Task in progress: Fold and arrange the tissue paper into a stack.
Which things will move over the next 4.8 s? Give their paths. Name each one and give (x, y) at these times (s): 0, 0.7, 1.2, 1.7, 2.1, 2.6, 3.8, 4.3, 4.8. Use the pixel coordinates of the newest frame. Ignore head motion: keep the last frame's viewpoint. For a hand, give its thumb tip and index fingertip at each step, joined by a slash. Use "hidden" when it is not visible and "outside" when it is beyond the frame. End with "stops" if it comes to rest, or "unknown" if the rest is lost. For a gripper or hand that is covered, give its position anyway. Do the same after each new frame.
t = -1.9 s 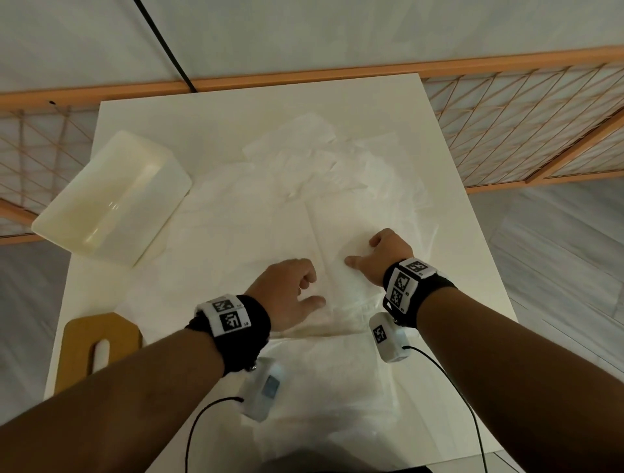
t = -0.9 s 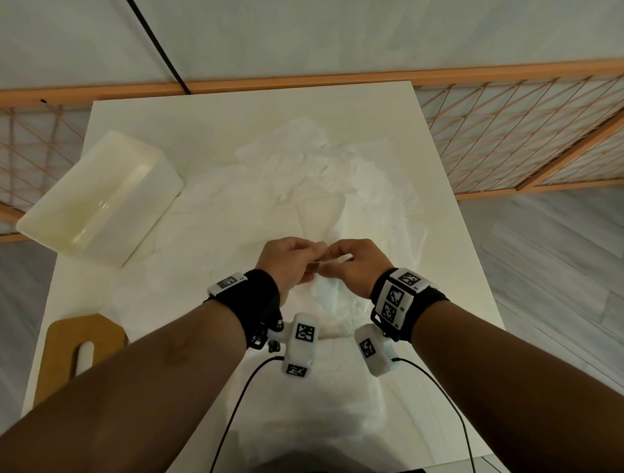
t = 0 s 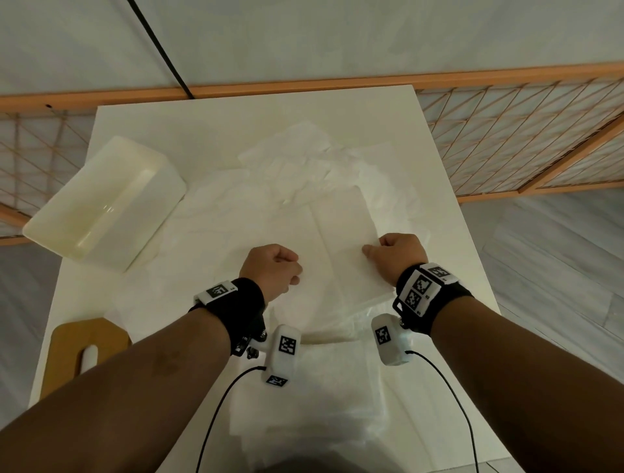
white tissue sheet: (327, 258) (327, 259) (335, 253) (314, 260) (315, 258) (332, 315) hidden hidden hidden
white tissue sheet: hidden hidden hidden hidden hidden (355, 238) (343, 259) (312, 270) (314, 270)
left hand: (297, 268)/(297, 263) (315, 254)/(315, 254) (328, 242)/(331, 248) (291, 252)/(298, 265) (313, 244)/(295, 257) (320, 343)/(329, 313) (337, 252)/(331, 265) (308, 266)/(302, 264) (318, 242)/(314, 263)
right hand: (366, 248)/(376, 258) (325, 260)/(342, 254) (345, 259)/(373, 224) (332, 249)/(348, 247) (327, 257)/(334, 258) (373, 237)/(376, 254) (344, 263)/(361, 264) (331, 263)/(348, 256) (326, 272)/(332, 267)

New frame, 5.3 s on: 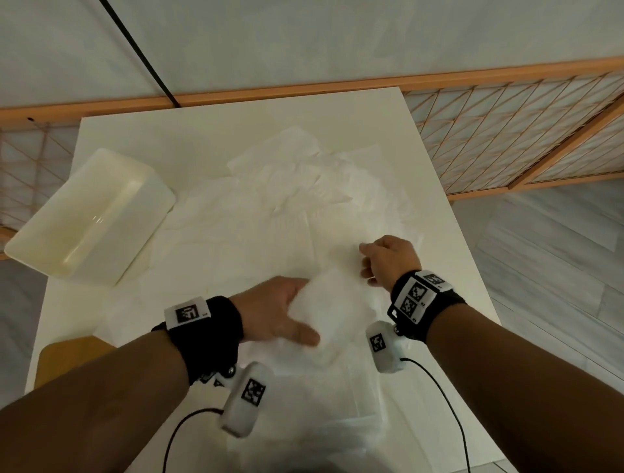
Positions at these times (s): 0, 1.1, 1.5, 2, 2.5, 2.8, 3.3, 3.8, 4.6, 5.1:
white tissue sheet: (339, 242) (335, 258) (303, 258) (287, 268) (296, 275) (310, 299) (329, 385) (324, 379) hidden hidden
white tissue sheet: hidden hidden hidden hidden hidden (341, 236) (339, 261) (339, 262) (298, 255) (297, 254)
left hand: (323, 345)/(330, 306) (331, 336)/(308, 309) (296, 226)/(304, 251) (292, 273)/(275, 268) (303, 257)/(305, 268) (312, 316)/(309, 287) (319, 407)/(328, 360) (326, 385)/(323, 338) (288, 265)/(274, 251) (294, 244)/(276, 247)
right hand: (362, 247)/(365, 256) (357, 249)/(363, 255) (301, 270)/(312, 266) (298, 271)/(318, 262) (300, 294)/(311, 283) (355, 253)/(356, 263) (353, 251)/(365, 256) (358, 247)/(364, 252) (317, 253)/(327, 257) (310, 252)/(315, 258)

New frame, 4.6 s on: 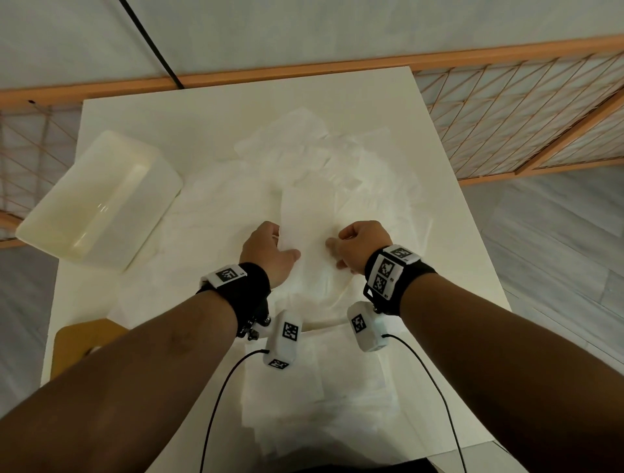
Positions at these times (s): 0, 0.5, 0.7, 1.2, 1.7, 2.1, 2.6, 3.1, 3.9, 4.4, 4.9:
stack of folded white tissues: (320, 388) (320, 388) (320, 388) (320, 388) (320, 388) (320, 388) (337, 397) (335, 392) (315, 286) (316, 222) (316, 204)
white tissue sheet: (308, 239) (307, 237) (308, 237) (323, 277) (337, 375) hidden hidden hidden hidden hidden hidden
left hand: (298, 249)/(284, 234) (304, 228)/(286, 231) (306, 218)/(301, 232) (325, 267)/(327, 254) (325, 380)/(321, 354) (340, 412)/(326, 328) (333, 426)/(331, 353) (335, 403)/(331, 372) (295, 251)/(319, 267) (310, 241)/(302, 219) (304, 228)/(296, 211)
right hand: (328, 237)/(337, 241) (320, 235)/(325, 242) (320, 238)/(326, 237) (341, 223)/(341, 233) (362, 235)/(372, 246) (358, 252)/(367, 256) (353, 254)/(364, 256) (347, 250)/(359, 254) (315, 270)/(324, 268) (316, 242)/(327, 219) (328, 231)/(324, 212)

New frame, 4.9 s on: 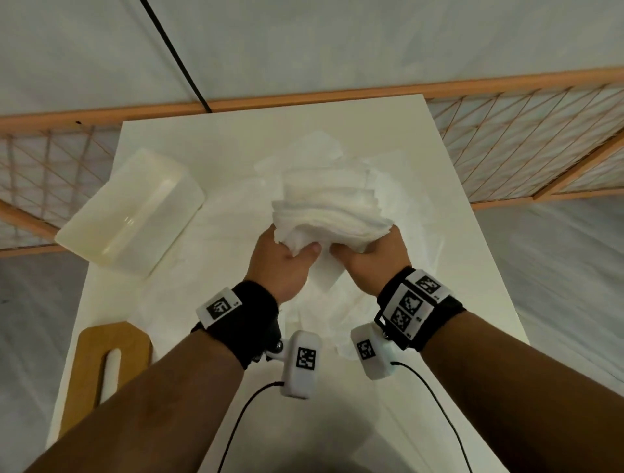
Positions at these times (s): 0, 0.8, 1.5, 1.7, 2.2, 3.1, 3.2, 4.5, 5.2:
stack of folded white tissues: (330, 219) (321, 291) (317, 295) (318, 295) (317, 292) (319, 290) (323, 287) (324, 286) (324, 279)
left hand: (317, 242)/(310, 225) (313, 273)/(304, 280) (297, 256)/(307, 278) (303, 267)/(302, 286) (308, 265)/(306, 280) (310, 272)/(300, 274) (310, 273)/(300, 275) (300, 265)/(304, 285) (298, 274)/(307, 285)
right hand: (339, 245)/(336, 228) (337, 269)/(362, 260) (335, 268)/(345, 271) (331, 261)/(347, 261) (331, 262)/(341, 268) (328, 275)/(340, 273) (333, 267)/(350, 258) (354, 270)/(354, 267) (338, 256)/(343, 252)

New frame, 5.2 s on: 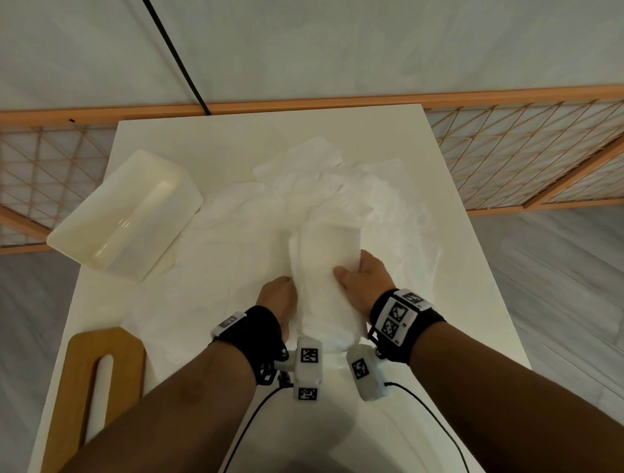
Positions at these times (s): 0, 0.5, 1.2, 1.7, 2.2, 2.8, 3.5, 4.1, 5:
left hand: (297, 281)/(306, 292) (310, 288)/(310, 288) (308, 285)/(310, 287) (305, 300)/(312, 290) (304, 302)/(312, 291) (303, 303)/(312, 292) (305, 294)/(311, 288) stops
right hand: (338, 264)/(343, 259) (327, 292)/(344, 280) (326, 293)/(337, 293) (332, 285)/(342, 288) (333, 280)/(341, 281) (331, 282)/(337, 282) (337, 275)/(358, 252) (334, 266)/(347, 260) (332, 264)/(353, 258)

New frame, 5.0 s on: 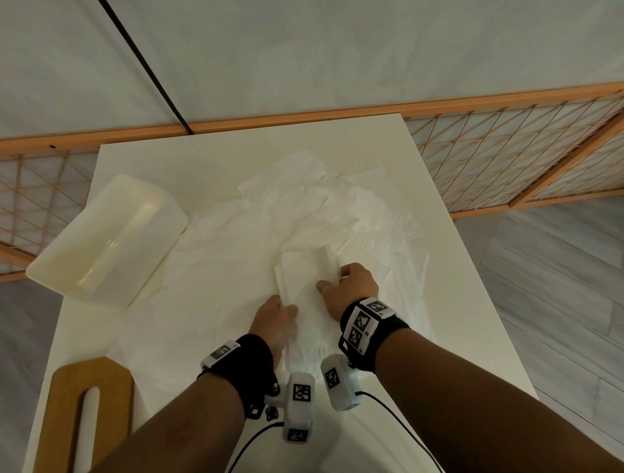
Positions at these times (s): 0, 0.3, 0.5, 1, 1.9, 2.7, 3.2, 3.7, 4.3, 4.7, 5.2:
stack of folded white tissues: (309, 307) (306, 309) (301, 313) (312, 315) (310, 316) (301, 307) (304, 255) (310, 255) (313, 248) (307, 251) (300, 307)
left hand: (295, 308)/(301, 306) (293, 308)/(300, 304) (289, 314)/(299, 311) (302, 302)/(300, 301) (298, 323)/(301, 306) (303, 319)/(306, 307) (297, 266)/(299, 249) (303, 267)/(293, 249) (308, 263)/(294, 240) (306, 262)/(297, 248) (294, 303)/(294, 294)
right hand: (321, 278)/(341, 270) (312, 289)/(325, 285) (301, 304)/(312, 288) (321, 304)/(343, 289) (326, 295)/(347, 276) (302, 302)/(314, 289) (306, 271)/(309, 241) (321, 269)/(328, 256) (323, 258)/(322, 238) (325, 252)/(319, 237) (307, 307)/(314, 304)

